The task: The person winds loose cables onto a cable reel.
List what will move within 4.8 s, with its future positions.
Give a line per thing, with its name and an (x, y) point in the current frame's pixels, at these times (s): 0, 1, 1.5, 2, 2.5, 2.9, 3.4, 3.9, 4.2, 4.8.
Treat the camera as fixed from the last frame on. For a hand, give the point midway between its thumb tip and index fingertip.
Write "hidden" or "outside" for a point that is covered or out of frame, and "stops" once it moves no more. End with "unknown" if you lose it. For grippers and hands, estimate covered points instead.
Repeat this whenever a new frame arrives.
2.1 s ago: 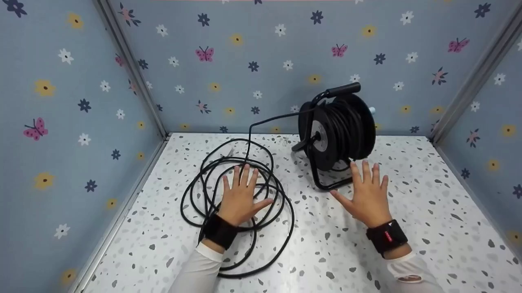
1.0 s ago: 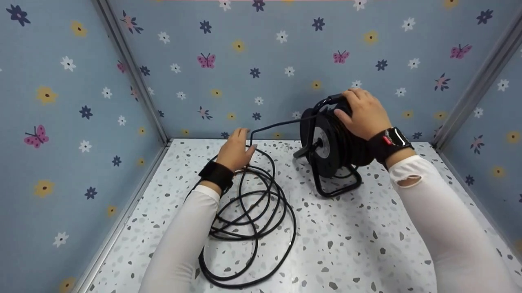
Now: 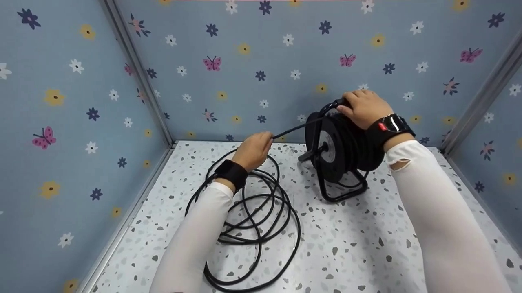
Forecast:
black cable reel: (343, 146) (354, 154) (362, 154) (369, 158) (376, 159) (380, 160) stops
left hand: (267, 137) (296, 150) (276, 157) (265, 167) (266, 170) (265, 175) (264, 179) (264, 177) (262, 176) (256, 168)
right hand: (333, 99) (352, 107) (366, 110) (375, 113) (381, 110) (384, 112) (387, 113) (372, 168) (357, 188) (351, 190)

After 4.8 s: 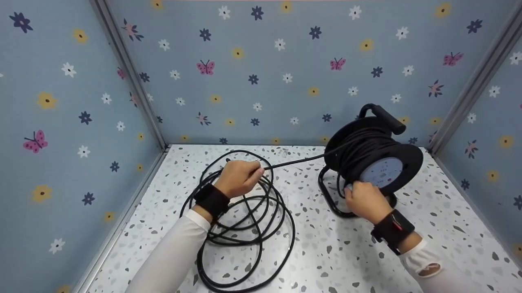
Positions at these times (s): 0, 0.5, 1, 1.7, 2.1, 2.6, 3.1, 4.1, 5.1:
left hand: (251, 169) (216, 146) (177, 133) (172, 154) (184, 177) (205, 189) (218, 193) (254, 187) (295, 176)
right hand: (343, 189) (343, 192) (343, 195) (345, 199) (345, 199) (342, 190) (345, 181) (386, 155) (412, 161)

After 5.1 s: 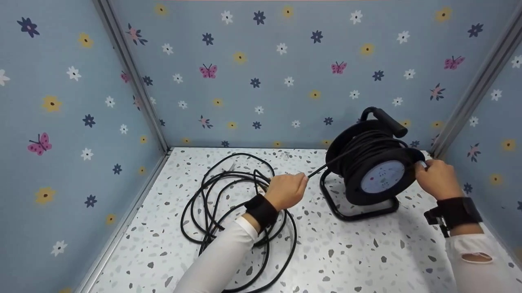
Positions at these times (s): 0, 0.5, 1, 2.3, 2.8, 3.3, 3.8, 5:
left hand: (297, 179) (319, 178) (322, 173) (235, 157) (205, 133) (204, 155) (221, 176) (265, 189)
right hand: (415, 165) (410, 177) (406, 181) (401, 186) (402, 187) (398, 190) (387, 196) (352, 202)

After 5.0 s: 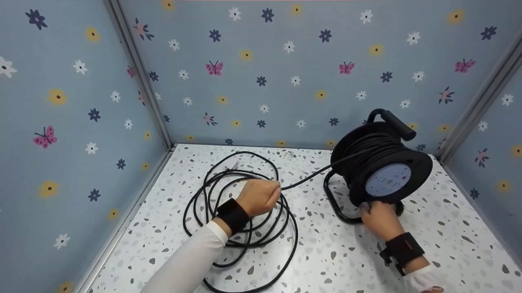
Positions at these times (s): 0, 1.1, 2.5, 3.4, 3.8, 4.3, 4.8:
left hand: (269, 188) (323, 186) (257, 171) (207, 197) (189, 143) (194, 143) (193, 161)
right hand: (356, 204) (359, 180) (361, 179) (361, 179) (362, 178) (369, 174) (383, 165)

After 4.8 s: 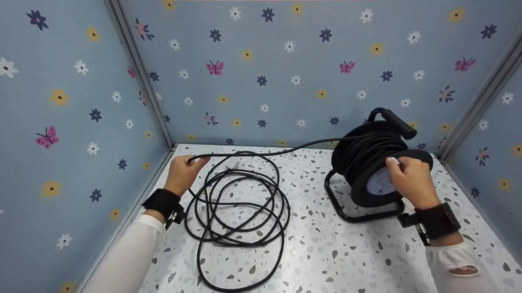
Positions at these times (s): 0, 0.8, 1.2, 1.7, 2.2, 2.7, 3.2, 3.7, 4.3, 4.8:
left hand: (194, 161) (219, 174) (237, 175) (257, 180) (280, 177) (303, 178) (320, 172) (301, 168) (255, 172) (227, 139)
right hand: (384, 163) (420, 161) (423, 172) (414, 184) (396, 197) (378, 204) (365, 204) stops

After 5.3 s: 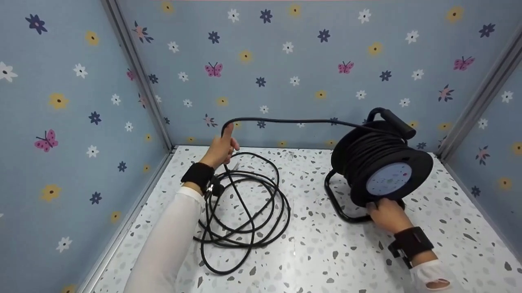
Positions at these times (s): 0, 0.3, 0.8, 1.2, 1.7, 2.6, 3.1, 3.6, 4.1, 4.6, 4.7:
long black cable: (243, 205) (242, 206) (238, 204) (236, 204) (237, 203) (237, 206) (233, 202) (230, 201) (233, 202) stops
left hand: (229, 135) (231, 163) (188, 132) (193, 151) (209, 170) (248, 183) (273, 187) (297, 187) (316, 182) (291, 220) (280, 218)
right hand: (366, 205) (366, 205) (368, 205) (367, 205) (354, 204) (358, 184) (378, 167) (401, 157) (415, 158) (423, 163) (424, 164)

